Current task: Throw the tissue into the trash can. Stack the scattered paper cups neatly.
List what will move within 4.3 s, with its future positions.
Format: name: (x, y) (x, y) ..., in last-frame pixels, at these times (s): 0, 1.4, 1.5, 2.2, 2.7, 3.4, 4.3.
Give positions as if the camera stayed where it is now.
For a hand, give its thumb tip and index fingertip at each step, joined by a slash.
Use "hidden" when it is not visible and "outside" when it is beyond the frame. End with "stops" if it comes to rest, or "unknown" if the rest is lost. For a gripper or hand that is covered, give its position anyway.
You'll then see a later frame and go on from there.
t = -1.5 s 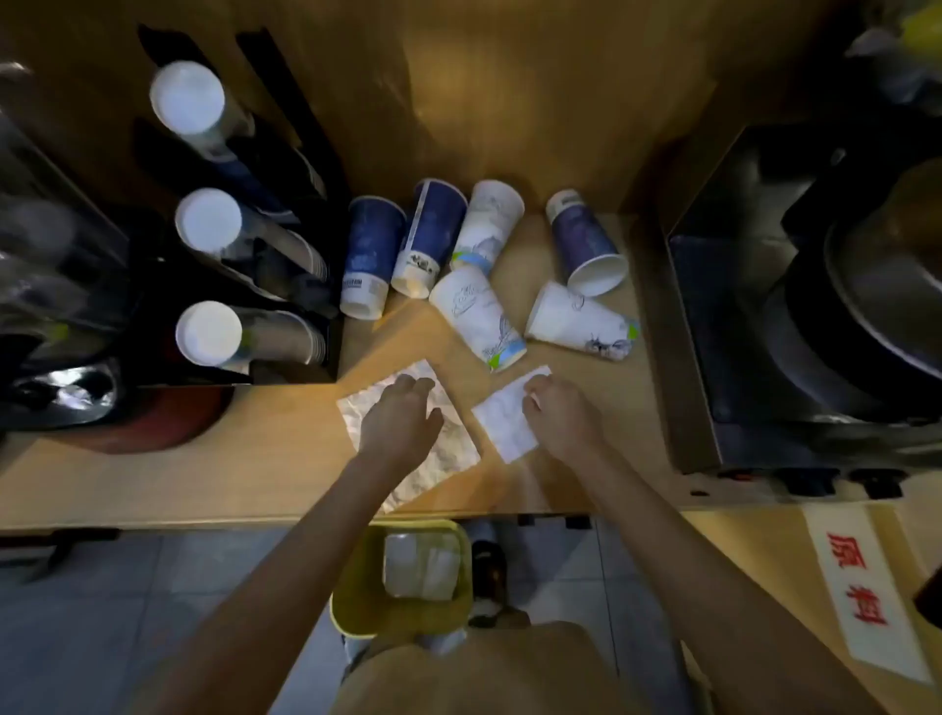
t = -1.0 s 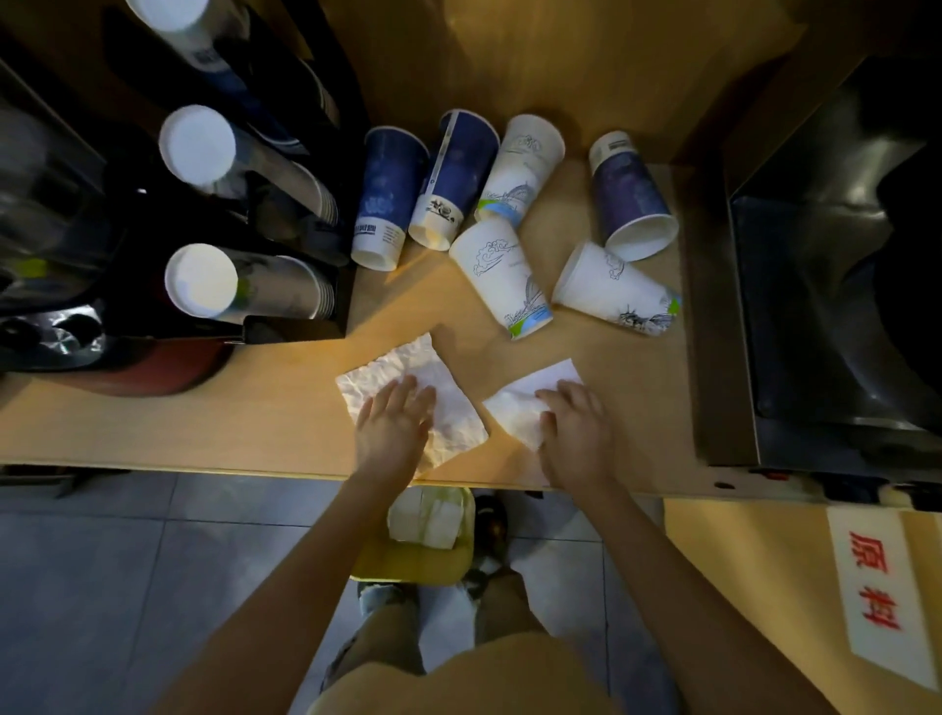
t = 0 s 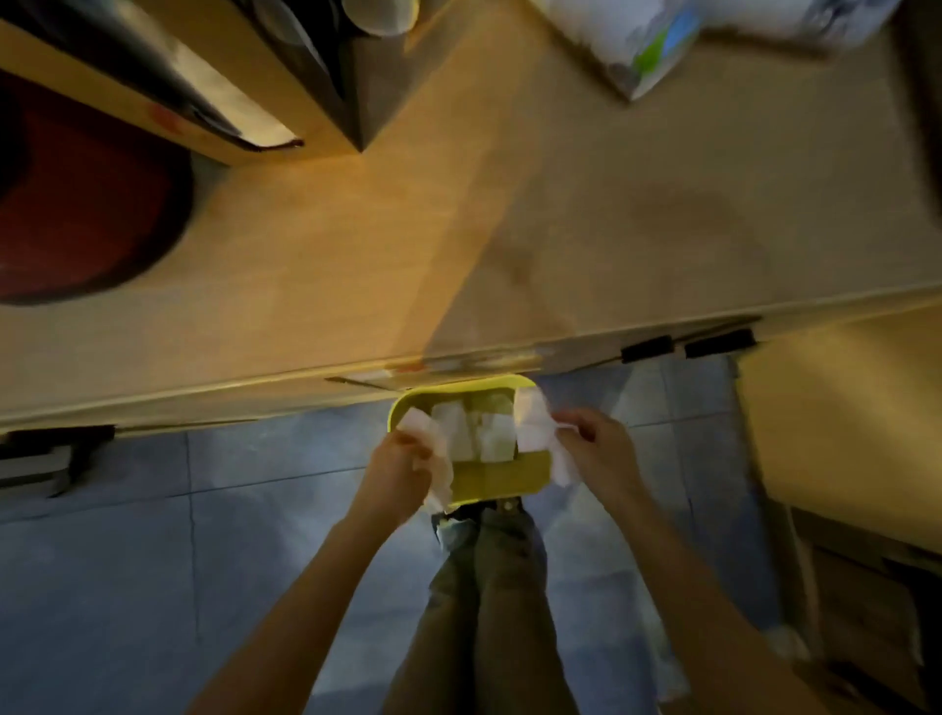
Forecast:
stained crumpled tissue: (428, 451) (468, 466) (468, 466) hidden hidden hidden hidden
small white tissue: (540, 432) (512, 454) (512, 454) hidden hidden hidden hidden
white paper cup with blue-green base: (626, 32) (626, 32) (626, 32) (626, 32) outside (574, 47) outside
white paper cup with dark drawing: (802, 18) (802, 18) (802, 18) (802, 18) outside outside outside
left hand: (416, 461)/(430, 454) (491, 416)/(485, 426) (505, 403)/(501, 415) outside outside/(585, 0) outside/(566, 70) outside
right hand: (563, 432)/(552, 420) (518, 405)/(534, 425) (530, 388)/(541, 415) outside (769, 10)/outside outside outside

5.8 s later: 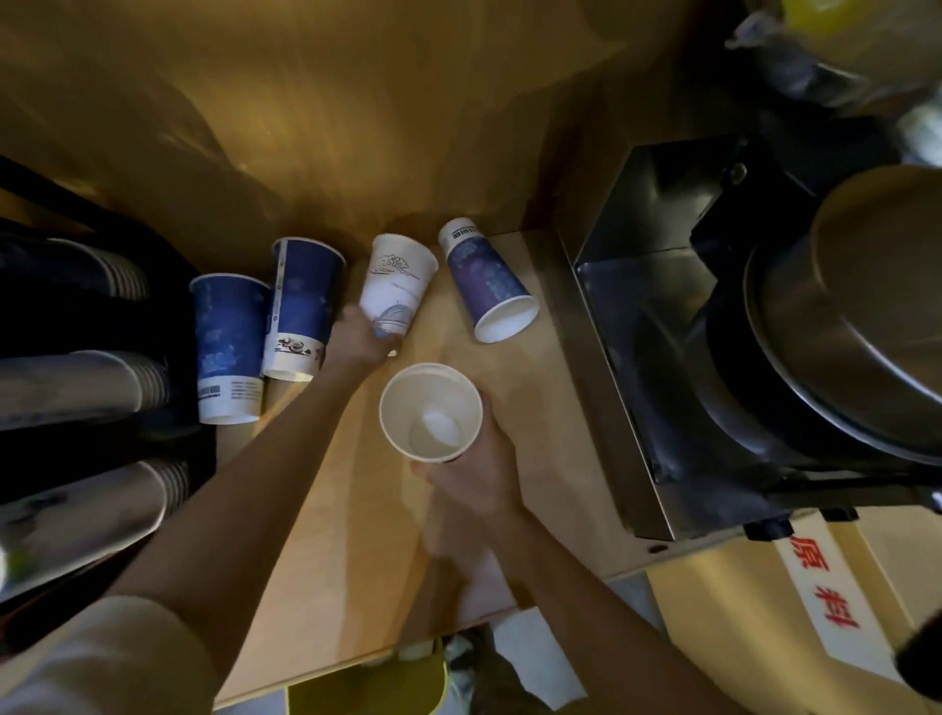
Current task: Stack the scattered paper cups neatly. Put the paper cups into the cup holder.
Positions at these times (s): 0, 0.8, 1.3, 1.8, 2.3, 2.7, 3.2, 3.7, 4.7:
white paper cup with dark drawing: (436, 435) (444, 431) (435, 425) (452, 429) (564, 411) (560, 411) (547, 403) stops
white paper cup with blue-green base: (395, 288) (375, 345) (431, 409) (451, 410) (574, 396) (574, 389) (564, 387) stops
blue paper cup with white seam stripe: (300, 308) (300, 308) (300, 308) (300, 308) (300, 308) (300, 308) (300, 308) (287, 307) (389, 356)
left hand: (400, 339)/(358, 312) (435, 441)/(392, 375) (466, 469)/(374, 350) (474, 453)/(421, 375) (600, 439)/(553, 346) (588, 430)/(536, 335) (398, 337)/(382, 312) (242, 371)/(178, 343) (271, 418)/(213, 382)
right hand: (404, 461)/(445, 395) (397, 460)/(450, 392) (430, 441)/(439, 407) (433, 465)/(464, 393) (552, 443)/(600, 354) (583, 406)/(587, 352) (487, 311)/(496, 281) (274, 344)/(319, 304) (372, 435)/(386, 374)

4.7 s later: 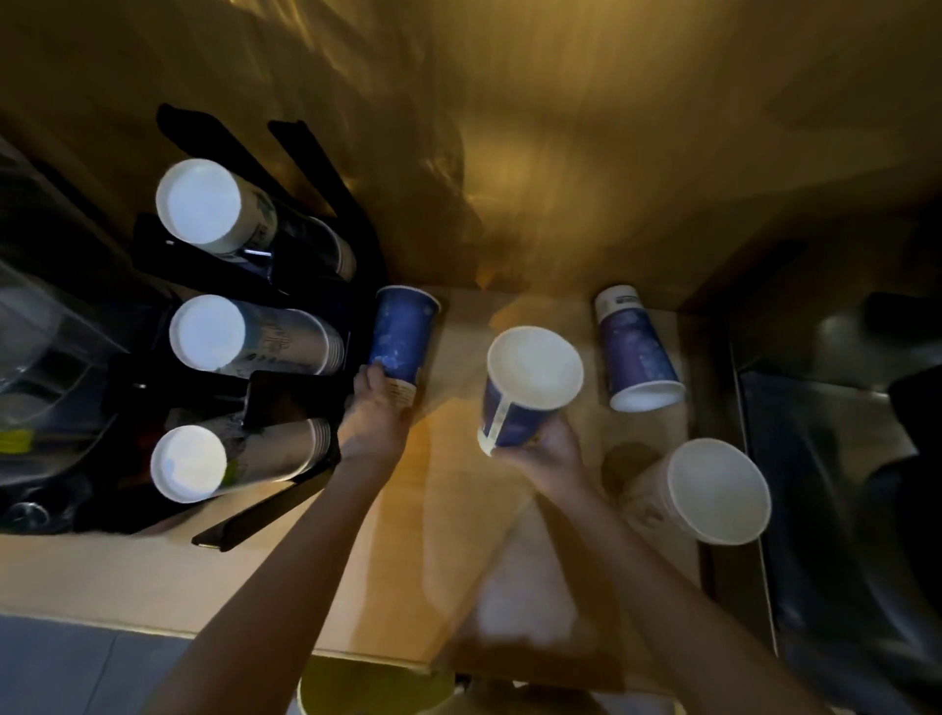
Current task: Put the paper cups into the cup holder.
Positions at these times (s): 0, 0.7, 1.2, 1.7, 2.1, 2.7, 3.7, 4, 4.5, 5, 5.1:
blue paper cup: (400, 341) (449, 349) (518, 432) (514, 437) (516, 444) (514, 445) (518, 466) (513, 461) hidden hidden hidden
blue paper cup with white seam stripe: (525, 392) (516, 453) (507, 468) (510, 463) (511, 468) (508, 466) (513, 480) (508, 478) (498, 425) (280, 149) (242, 87)
purple-blue paper cup: (636, 349) (636, 349) (636, 349) (636, 349) (636, 349) (633, 349) (517, 429) (521, 443) (507, 405) (303, 352) (229, 329)
left hand: (409, 412)/(374, 365) (510, 486)/(468, 391) (552, 527)/(475, 385) (547, 513)/(503, 403) (544, 512)/(503, 402) (543, 512)/(506, 399) (546, 523)/(496, 412) (543, 523)/(498, 424) (505, 488)/(489, 360) (109, 370)/(231, 299) (10, 359)/(106, 242)
right hand: (492, 460)/(517, 408) (475, 506)/(493, 466) (492, 490)/(501, 458) (527, 465)/(523, 444) (620, 370)/(602, 346) (636, 372)/(628, 344) (562, 385)/(545, 377) (563, 422)/(561, 398) (562, 360)/(533, 436) (254, 262)/(250, 308) (146, 235)/(227, 233)

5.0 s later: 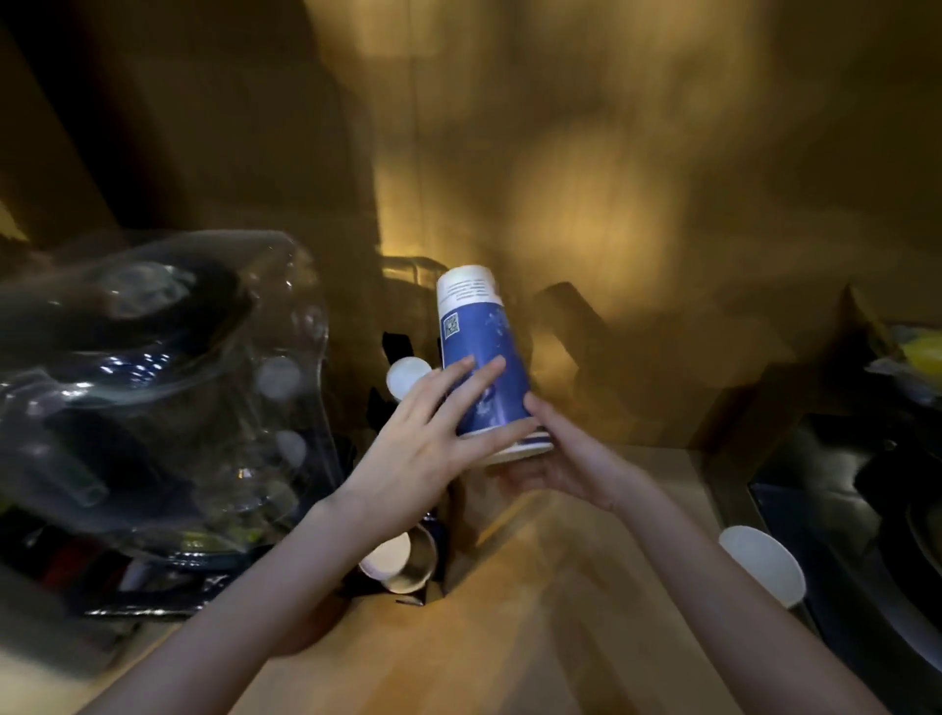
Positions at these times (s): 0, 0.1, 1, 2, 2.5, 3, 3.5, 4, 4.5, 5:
white paper cup with dark drawing: (754, 574) (754, 574) (754, 574) (754, 574) (754, 574) (752, 586) (739, 570) (566, 466) (454, 517) (352, 546)
white paper cup with blue-green base: (762, 565) (762, 565) (762, 565) (762, 565) (762, 565) (758, 563) (741, 549) (584, 515) hidden hidden
blue paper cup with white seam stripe: (484, 354) (472, 330) (427, 335) (422, 377) (419, 393) stops
purple-blue paper cup: (511, 447) (465, 432) hidden hidden hidden hidden hidden hidden hidden hidden
left hand: (462, 442)/(528, 407) (424, 438)/(495, 387) (421, 324)/(383, 264) (430, 376)/(392, 335) (565, 433)/(562, 407) (724, 552)/(699, 545) (705, 549)/(722, 588) (584, 493)/(578, 502) (461, 597)/(428, 500) (372, 581)/(355, 483)
right hand: (516, 397)/(481, 426) (477, 388)/(469, 391) (395, 395)/(436, 352) (441, 372)/(429, 344) (574, 435)/(576, 441) (782, 567)/(800, 551) (775, 578)/(772, 561) (640, 524)/(628, 513) (428, 596)/(462, 524) (338, 596)/(388, 506)

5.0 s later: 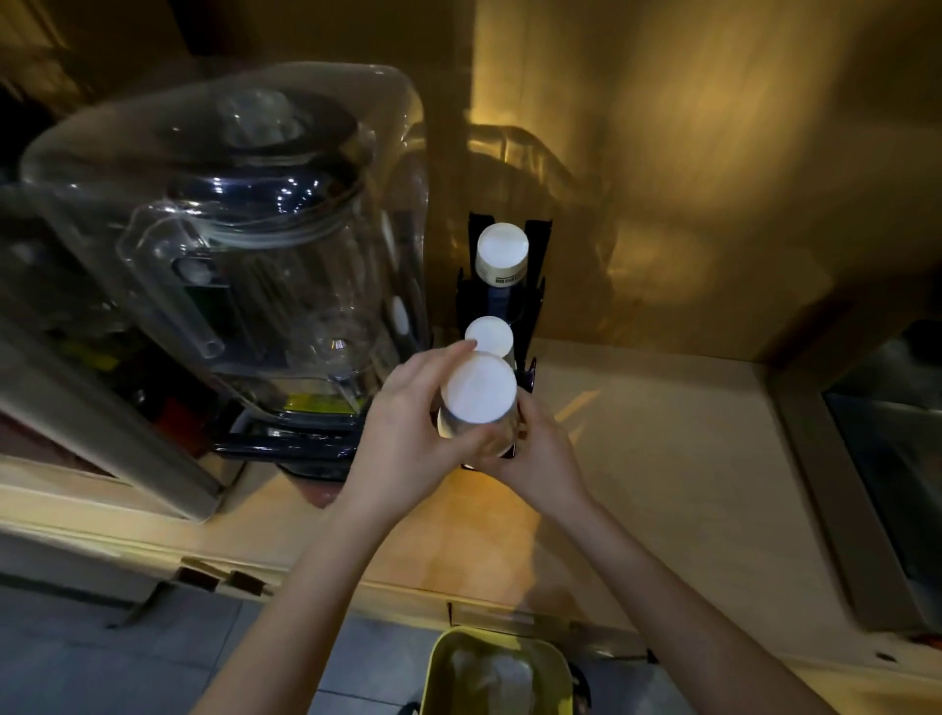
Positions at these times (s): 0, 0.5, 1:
white paper cup with dark drawing: (478, 402) (481, 424) (489, 419)
left hand: (507, 432)/(482, 343) (488, 442)/(472, 380) (500, 436)/(485, 391)
right hand: (453, 451)/(491, 377) (487, 445)/(499, 390) (493, 422)/(495, 393)

